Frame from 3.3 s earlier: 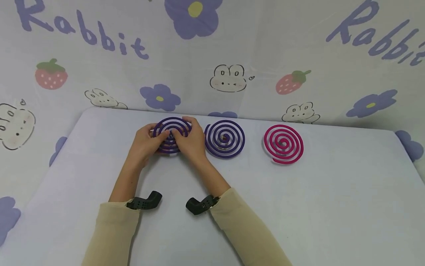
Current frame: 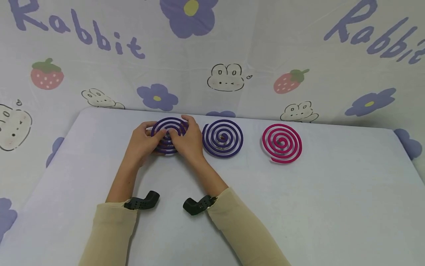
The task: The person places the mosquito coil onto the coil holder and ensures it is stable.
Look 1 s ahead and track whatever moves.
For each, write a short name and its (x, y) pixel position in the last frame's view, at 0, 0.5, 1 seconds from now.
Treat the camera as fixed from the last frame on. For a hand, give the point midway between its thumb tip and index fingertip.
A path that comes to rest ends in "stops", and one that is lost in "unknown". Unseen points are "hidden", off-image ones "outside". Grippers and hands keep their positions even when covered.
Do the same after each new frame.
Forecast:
left hand: (170, 127) (162, 124) (155, 118)

